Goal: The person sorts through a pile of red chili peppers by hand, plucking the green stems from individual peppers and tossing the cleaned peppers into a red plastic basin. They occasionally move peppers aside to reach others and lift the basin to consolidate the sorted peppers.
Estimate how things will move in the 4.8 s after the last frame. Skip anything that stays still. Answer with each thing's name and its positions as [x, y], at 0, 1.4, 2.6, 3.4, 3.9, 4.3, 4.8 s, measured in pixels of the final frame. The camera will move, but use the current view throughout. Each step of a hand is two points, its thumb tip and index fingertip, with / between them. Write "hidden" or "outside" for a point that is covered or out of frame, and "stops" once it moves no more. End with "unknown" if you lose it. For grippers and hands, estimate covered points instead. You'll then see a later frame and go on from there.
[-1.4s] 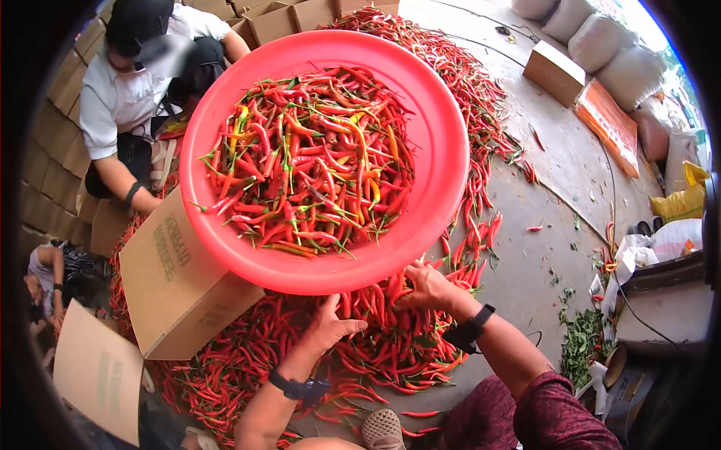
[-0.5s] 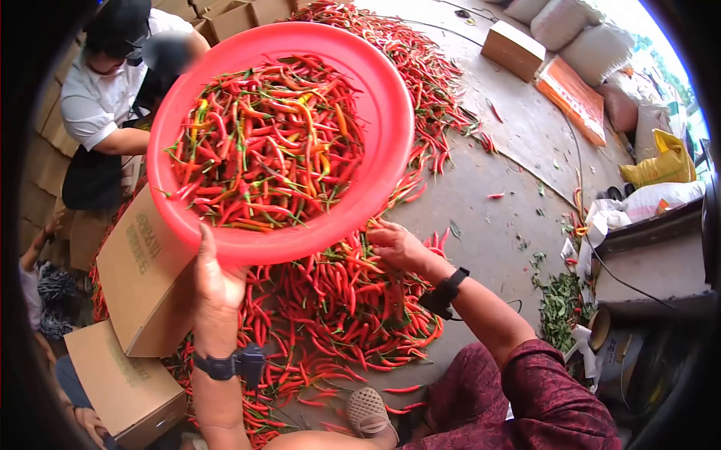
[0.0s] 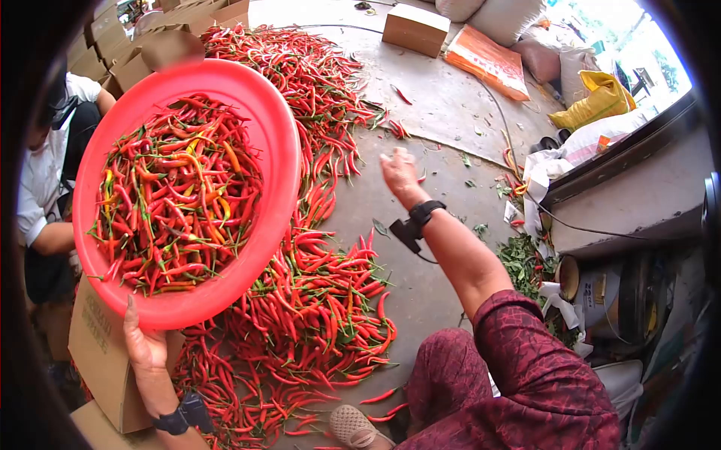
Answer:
red plastic basin of chilies: [187, 193] [189, 196] [386, 180] [352, 174] stops
green leaf: hidden hidden hidden hidden [356, 330] [380, 263] [457, 257]
left hand: [127, 301]/[136, 286] [152, 317]/[137, 294] [325, 218]/[321, 213] [244, 385]/[231, 373] [267, 378]/[256, 363] [264, 377]/[253, 363] [248, 318]/[232, 298]
right hand: [376, 157]/[389, 153] [291, 193]/[285, 188] [468, 218]/[462, 212] [342, 308]/[348, 299] [362, 326]/[361, 322] [386, 257]/[386, 251] [452, 257]/[457, 252]

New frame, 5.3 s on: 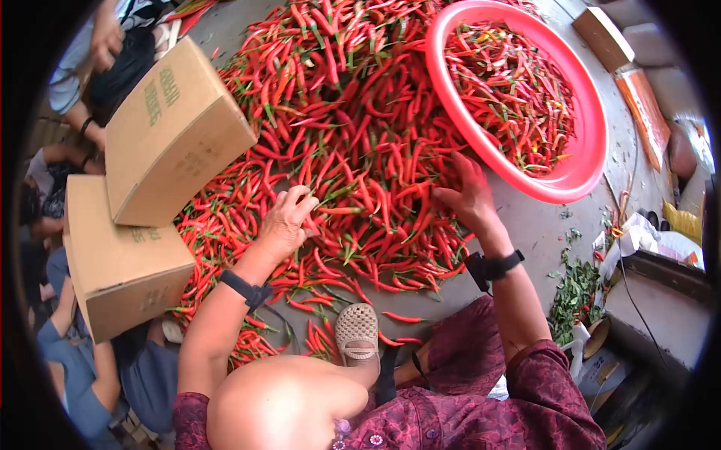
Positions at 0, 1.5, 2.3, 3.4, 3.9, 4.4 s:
left hand: [308, 229]/[316, 201] [292, 195]/[293, 192] [290, 224]/[277, 216] [314, 208]/[301, 186] [294, 254]/[292, 231] [237, 224]/[241, 216]
right hand: [443, 193]/[460, 157] [423, 209]/[422, 186] [427, 210]/[429, 199] [369, 269]/[354, 235] [419, 232]/[423, 226] [465, 210]/[474, 205]

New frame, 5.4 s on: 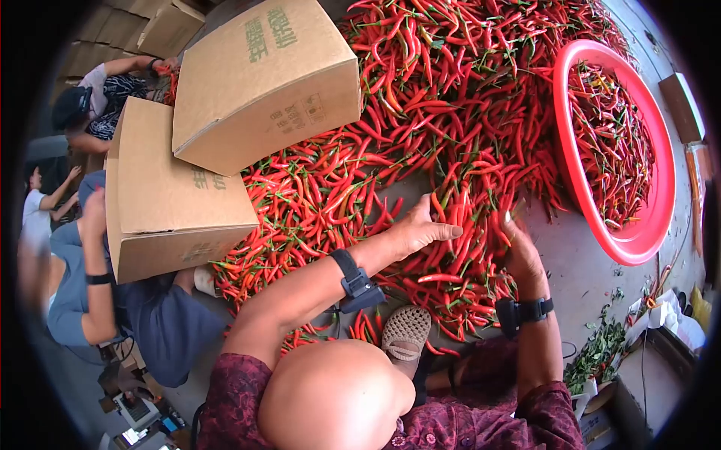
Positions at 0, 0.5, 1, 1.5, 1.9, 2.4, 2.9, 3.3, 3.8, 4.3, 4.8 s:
handful of red chilies: [471, 219] [337, 181] [312, 200] hidden hidden hidden hidden hidden hidden hidden hidden
handful of red chilies: hidden hidden hidden hidden [447, 286] [426, 283] hidden hidden hidden hidden hidden
left hand: [464, 231]/[447, 192] [341, 203]/[352, 185] [317, 208]/[319, 194] [298, 207]/[295, 197] [365, 178]/[364, 164] [368, 158]/[364, 159] [408, 167]/[408, 159] [398, 153]/[397, 152] [403, 167]/[409, 156] [402, 159]/[405, 159] [470, 275]/[475, 276]
right hand: [500, 209]/[487, 201] [485, 234]/[493, 209] [531, 275]/[545, 267] [518, 272]/[516, 271] [462, 275]/[465, 260] [437, 299]/[438, 265] [473, 263]/[479, 239] [494, 241]/[502, 224] [504, 238]/[510, 226] [498, 242]/[502, 230] [475, 279]/[479, 268]

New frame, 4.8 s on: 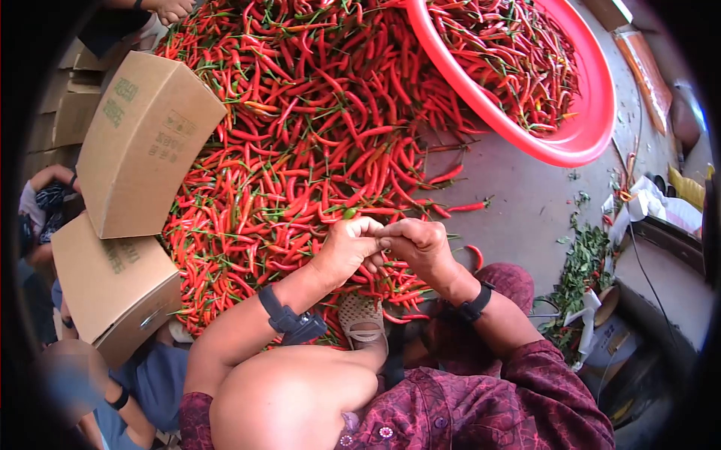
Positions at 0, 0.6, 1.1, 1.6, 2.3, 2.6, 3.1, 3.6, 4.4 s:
left hand: [383, 240]/[390, 238] [302, 243]/[309, 223] [225, 251]/[226, 234] [308, 235]/[294, 224] [298, 228]/[289, 225] [297, 228]/[293, 225] [277, 217]/[275, 217] [236, 256]/[230, 255] [244, 271]/[242, 268]
right hand: [386, 243]/[384, 230] [446, 254]/[454, 236] [407, 203]/[398, 194] [375, 219]/[375, 215] [440, 207]/[444, 205] [485, 208]/[486, 196] [305, 259]/[307, 250] [403, 229]/[397, 216] [316, 225]/[316, 220]

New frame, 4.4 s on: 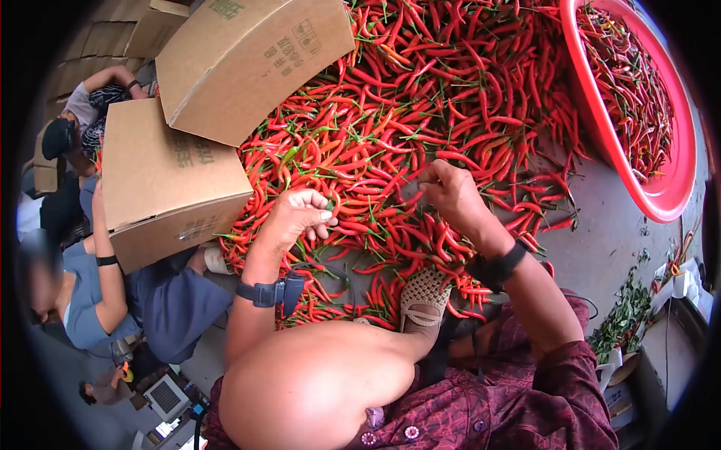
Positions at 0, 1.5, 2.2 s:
left hand: [330, 212]/[329, 209] [462, 327]/[483, 313] [363, 238]/[368, 219]
right hand: [424, 189]/[425, 184] [540, 233]/[546, 226] [480, 223]/[482, 210]

